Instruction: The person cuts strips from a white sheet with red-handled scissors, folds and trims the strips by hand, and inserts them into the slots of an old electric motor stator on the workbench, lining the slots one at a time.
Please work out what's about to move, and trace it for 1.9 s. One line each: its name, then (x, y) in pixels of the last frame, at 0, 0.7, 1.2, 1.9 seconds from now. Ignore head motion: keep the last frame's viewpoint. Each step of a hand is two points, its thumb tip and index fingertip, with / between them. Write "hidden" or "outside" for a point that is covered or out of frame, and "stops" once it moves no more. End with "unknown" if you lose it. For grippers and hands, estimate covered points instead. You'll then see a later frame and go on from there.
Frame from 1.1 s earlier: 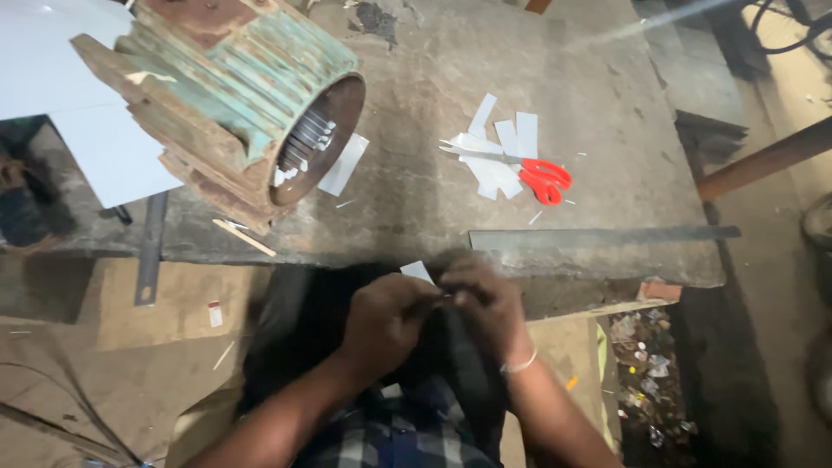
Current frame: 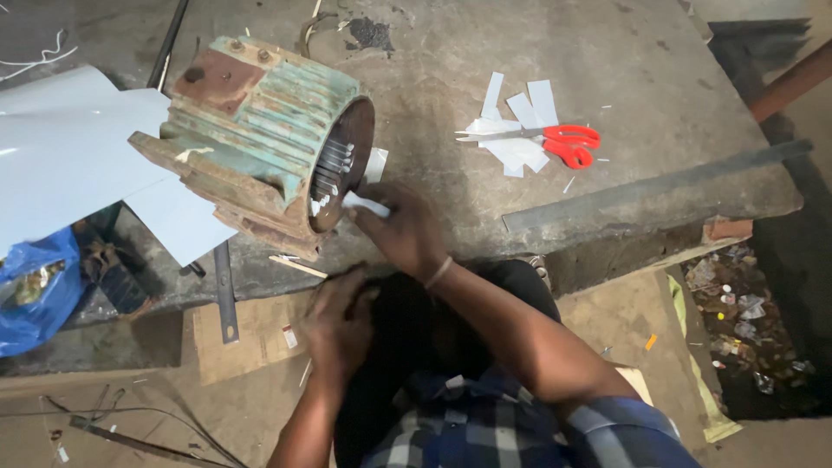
folded white insulation strip: (365, 204) (343, 198) stops
right hand: (354, 214)/(363, 195) (338, 202)/(340, 195) (334, 200)/(335, 191) (352, 206)/(356, 201)

